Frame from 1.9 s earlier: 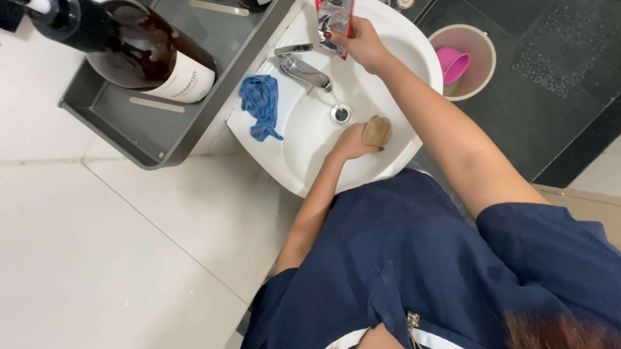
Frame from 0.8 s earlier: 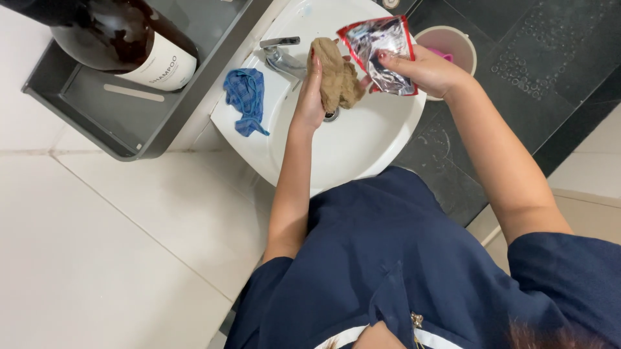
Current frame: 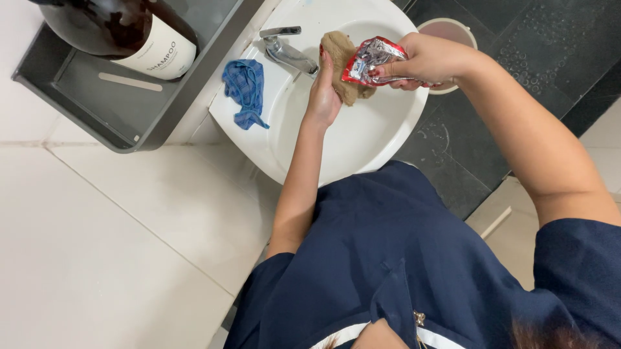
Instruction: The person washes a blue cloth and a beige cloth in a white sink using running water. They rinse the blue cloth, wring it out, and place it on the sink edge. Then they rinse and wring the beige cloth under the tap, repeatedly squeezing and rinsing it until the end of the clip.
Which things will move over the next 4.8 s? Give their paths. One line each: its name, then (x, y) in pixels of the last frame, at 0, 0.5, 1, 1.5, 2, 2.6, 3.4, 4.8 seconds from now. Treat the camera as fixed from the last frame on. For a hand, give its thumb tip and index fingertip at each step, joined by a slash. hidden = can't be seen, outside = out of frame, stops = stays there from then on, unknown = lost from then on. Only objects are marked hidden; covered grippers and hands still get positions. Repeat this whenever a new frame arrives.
beige cloth: (341, 64) (345, 69) (351, 70) (316, 53) (315, 50) (344, 93) (362, 79) (357, 82)
red and silver detergent sachet: (376, 62) (378, 60) (393, 57) (387, 54) (384, 52) (378, 55) (380, 61) (397, 72)
chrome faucet lever: (280, 32) (280, 32) (280, 32) (281, 30) (267, 32) (280, 31) stops
left hand: (323, 55)/(345, 43) (326, 55)/(348, 40) (354, 70)/(360, 56) (324, 57)/(297, 38) (334, 61)/(308, 38) (322, 67)/(335, 60) (330, 49)/(364, 45) (346, 72)/(362, 61)
right hand: (378, 76)/(389, 87) (384, 69)/(384, 74) (383, 61)/(384, 67) (372, 80)/(378, 65) (369, 77)/(372, 68) (368, 68)/(386, 81) (391, 64)/(390, 63) (381, 81)/(377, 82)

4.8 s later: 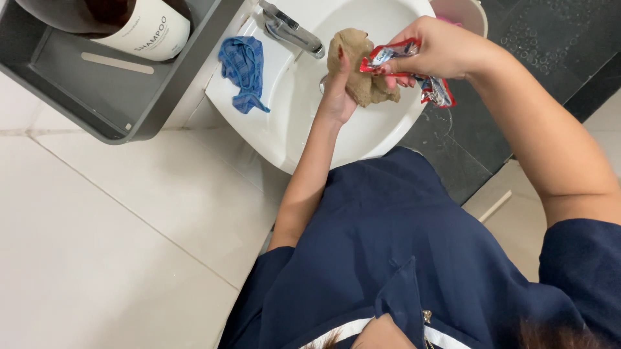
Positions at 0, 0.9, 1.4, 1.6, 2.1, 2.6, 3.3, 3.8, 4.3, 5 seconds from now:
beige cloth: (357, 70) (359, 64) (361, 92) (351, 93) (334, 80) (331, 76) (331, 80) (330, 82) (333, 75) (324, 81)
red and silver detergent sachet: (403, 60) (402, 66) hidden hidden hidden hidden outside stops
chrome faucet lever: (278, 15) (278, 15) (278, 15) (278, 15) (275, 8) (274, 4) (273, 9) (279, 7) (270, 8) (274, 10)
left hand: (346, 59)/(362, 46) (337, 50)/(361, 37) (358, 65)/(345, 53) (342, 67)/(348, 57) (312, 55)/(324, 48) (307, 49)/(328, 48) (311, 55)/(319, 50) (311, 53)/(313, 45) (316, 49)/(330, 40) (303, 58)/(303, 53)
right hand: (384, 69)/(380, 70) (394, 76)/(400, 87) unknown

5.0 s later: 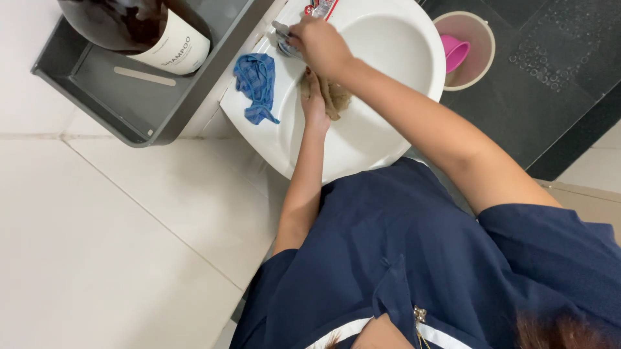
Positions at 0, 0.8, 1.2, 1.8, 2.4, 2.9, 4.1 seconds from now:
beige cloth: (332, 96) (334, 90) (354, 95) (336, 88) (348, 103) (338, 97) (341, 93)
left hand: (311, 75)/(312, 70) (326, 84)/(324, 85) (339, 65)/(356, 69) (322, 89)/(339, 82) (343, 97)/(337, 80) (325, 89)/(328, 88) (312, 85)/(330, 74)
right hand: (292, 42)/(291, 36) (336, 76)/(347, 88) (360, 63)/(362, 80) (321, 91)/(340, 103) (353, 89)/(336, 84) (323, 95)/(335, 90) (352, 108)/(344, 91)

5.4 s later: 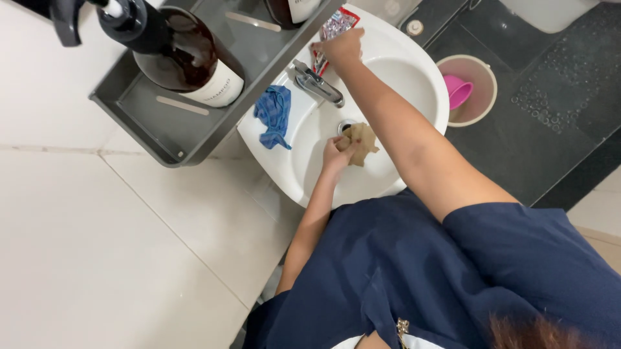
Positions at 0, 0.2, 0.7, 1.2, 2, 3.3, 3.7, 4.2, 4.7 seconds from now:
beige cloth: (359, 142) (361, 145) (364, 144) (353, 120) (364, 120) (371, 161) (365, 169) (364, 159) (361, 143)
red and silver detergent sachet: (336, 29) (337, 29) (376, 63) (373, 112) (378, 112) (387, 107) (385, 120) (392, 130) (392, 140)
left hand: (357, 141)/(345, 137) (358, 147)/(352, 147) (355, 132)/(360, 132) (341, 113)/(344, 102) (350, 111)/(354, 99) (384, 137)/(386, 138) (381, 147)/(383, 149) (364, 151)/(363, 131) (351, 121)/(348, 119)
right hand: (312, 44)/(352, 34) (323, 44)/(339, 41) (368, 77)/(371, 73) (376, 120)/(380, 119) (388, 113)/(386, 112) (386, 129)/(383, 116) (385, 122)/(381, 112) (389, 128)/(380, 122) (381, 144)/(385, 147)

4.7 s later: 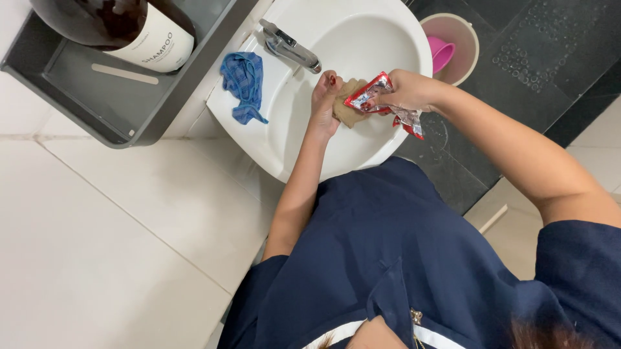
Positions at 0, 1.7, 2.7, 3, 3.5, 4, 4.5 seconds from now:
beige cloth: (349, 105) (343, 112) (331, 127) (333, 129) (336, 100) (328, 101) (329, 99)
red and silver detergent sachet: (382, 100) hidden (328, 86) (339, 7) (316, 26) (324, 51) outside
left hand: (338, 80)/(335, 78) (331, 91)/(322, 83) (326, 134)/(306, 135) (329, 132)/(317, 124) (322, 91)/(326, 88) (307, 95)/(312, 88) (327, 92)/(320, 84)

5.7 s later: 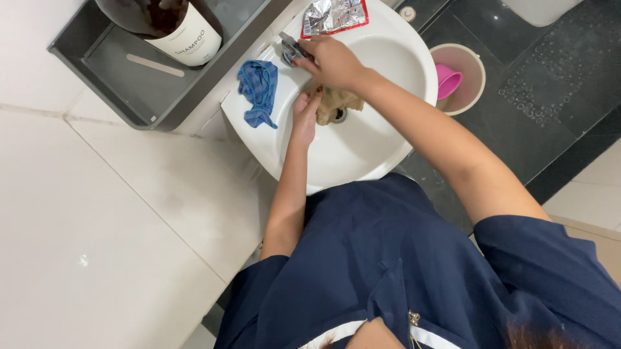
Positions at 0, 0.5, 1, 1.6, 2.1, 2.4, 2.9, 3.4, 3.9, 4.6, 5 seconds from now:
beige cloth: (336, 103) (338, 96) (339, 95) (340, 94) (342, 98) (351, 113) (355, 120) (354, 120) (360, 107) (346, 106) (349, 111)
chrome faucet lever: (294, 46) (294, 35) (294, 34) (296, 33) (296, 44) stops
left hand: (319, 93)/(321, 84) (316, 91)/(321, 85) (316, 89)/(322, 85) (317, 87)/(323, 82) (324, 89)/(329, 84) (337, 93)/(342, 89) (347, 84)/(357, 92) (345, 87)/(349, 94) (342, 71)/(353, 83) (329, 93)/(345, 97) (327, 94)/(341, 98)
right hand: (298, 71)/(298, 49) (307, 43)/(302, 31) (307, 41)/(303, 33) (307, 40)/(305, 33) (338, 56)/(330, 58) (356, 81)/(346, 96) (359, 77)/(368, 91) (352, 80)/(363, 98) (373, 73)/(360, 92) (353, 82)/(352, 96) (364, 75)/(355, 91)

